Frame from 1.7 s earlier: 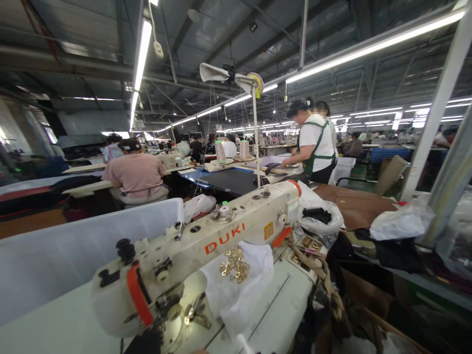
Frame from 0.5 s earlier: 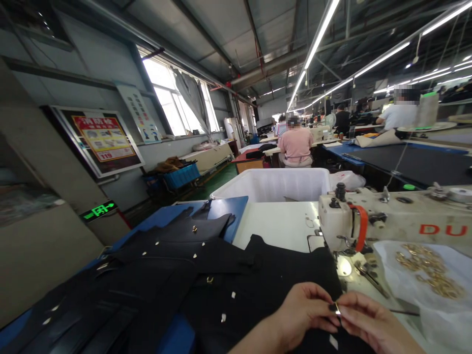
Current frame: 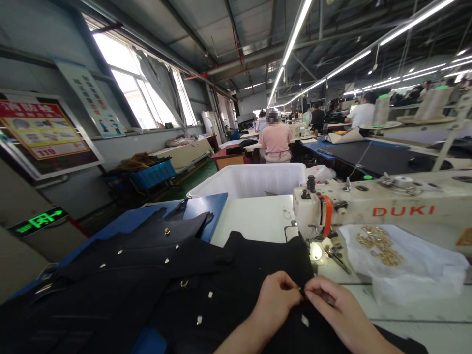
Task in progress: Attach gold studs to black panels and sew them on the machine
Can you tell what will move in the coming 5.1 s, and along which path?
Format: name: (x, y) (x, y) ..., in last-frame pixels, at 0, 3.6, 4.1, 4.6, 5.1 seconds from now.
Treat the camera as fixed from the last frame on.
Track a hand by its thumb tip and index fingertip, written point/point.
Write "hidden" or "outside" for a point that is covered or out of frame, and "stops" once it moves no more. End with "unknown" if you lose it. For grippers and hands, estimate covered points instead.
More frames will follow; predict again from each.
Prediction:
black panel: (254, 290) (250, 307) (256, 307) stops
gold ring with black tab: (303, 292) (298, 300) (300, 312) (301, 296) (301, 293)
left hand: (299, 298)/(296, 293) (195, 288)/(209, 268) (185, 278)/(191, 274) (298, 308)/(299, 290) (301, 299)/(299, 295)
right hand: (306, 294)/(307, 301) (298, 297)/(301, 306) (300, 310)/(301, 316) (304, 299)/(305, 303) (307, 295)/(305, 298)

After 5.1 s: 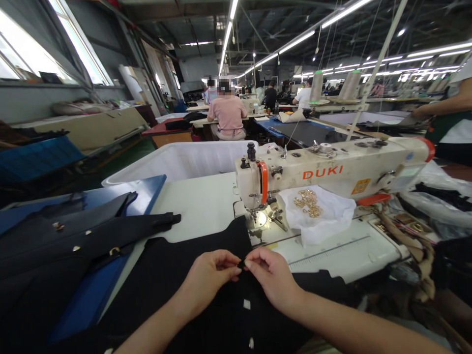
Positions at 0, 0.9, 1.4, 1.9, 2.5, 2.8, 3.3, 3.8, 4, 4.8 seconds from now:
black panel: (195, 300) (195, 300) (195, 300) (195, 300) (195, 300) (195, 300) (198, 304) (201, 307) (203, 307) (204, 304)
gold ring with black tab: (243, 265) (247, 259) (246, 259) (247, 260) (246, 261) (240, 265) (249, 247) (247, 239) (250, 240) (252, 234)
left hand: (241, 271)/(242, 266) (246, 262)/(242, 260) (246, 264)/(245, 261) (248, 265)/(247, 264) (246, 265)/(246, 266) (239, 238)/(241, 233) (244, 259)/(245, 235) (244, 249)/(245, 237) (246, 238)/(250, 240) (248, 238)/(252, 242)
right hand: (248, 264)/(247, 267) (250, 259)/(250, 261) (251, 261)/(252, 261) (251, 263)/(248, 260) (250, 261)/(248, 264) (248, 264)/(245, 266) (253, 249)/(253, 251) (252, 239)/(250, 242) (253, 238)/(250, 241) (259, 240)/(255, 241)

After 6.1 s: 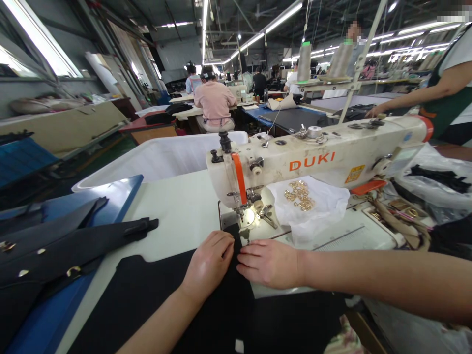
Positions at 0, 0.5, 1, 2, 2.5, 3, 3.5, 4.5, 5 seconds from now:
black panel: (181, 320) (185, 304) (187, 298) (187, 295) (183, 306) (184, 308) (182, 311) (197, 271) (198, 268)
gold ring with black tab: hidden hidden hidden hidden (238, 234) (237, 235) (236, 237) (242, 219) (242, 217)
left hand: (232, 243)/(237, 244) (232, 244)/(235, 250) (235, 243)/(238, 245) (236, 242)/(239, 242) (235, 241)/(240, 241) (234, 242)/(240, 241) (231, 248)/(239, 238) (238, 228)/(245, 222) (239, 226)/(244, 220)
right hand: (247, 275)/(240, 270) (249, 277)/(242, 273) (249, 276)/(242, 273) (249, 276)/(242, 271) (243, 255)/(244, 254) (242, 256)/(243, 254) (242, 255)/(244, 253) (249, 234)/(249, 234) (249, 231)/(249, 231)

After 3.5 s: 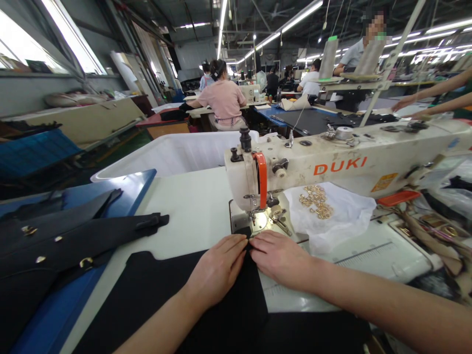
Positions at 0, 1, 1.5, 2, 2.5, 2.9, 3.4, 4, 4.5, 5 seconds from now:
black panel: (192, 320) (207, 278) (208, 275) (206, 278) (203, 280) (205, 280) (207, 275) (210, 267) (207, 275) (199, 295)
gold ring with black tab: (249, 241) (254, 222) (255, 220) (254, 221) (253, 223) (253, 223) (253, 222) (253, 221) (254, 222) (250, 231)
left hand: (243, 253)/(252, 242) (251, 231)/(257, 225) (251, 229)/(256, 223) (250, 229)/(256, 223) (251, 230)/(256, 224) (250, 229)/(256, 224) (251, 230)/(256, 225) (251, 227)/(254, 221) (250, 226)/(255, 222) (245, 239)/(252, 231)
right hand: (254, 261)/(255, 259) (261, 238)/(262, 238) (261, 235)/(261, 235) (261, 236)/(260, 235) (261, 248)/(255, 243) (261, 250)/(255, 244) (260, 249)/(255, 244) (260, 246)/(255, 241) (260, 247)/(254, 241) (259, 261)/(251, 253)

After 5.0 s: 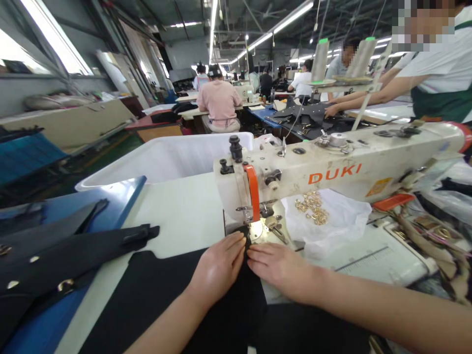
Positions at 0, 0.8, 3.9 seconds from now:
black panel: (192, 315) outside hidden
gold ring with black tab: (246, 239) (235, 260) (235, 260)
left hand: (241, 248)/(248, 240) outside unknown
right hand: (256, 271)/(248, 262) (256, 294)/(240, 292) (237, 317)/(230, 313)

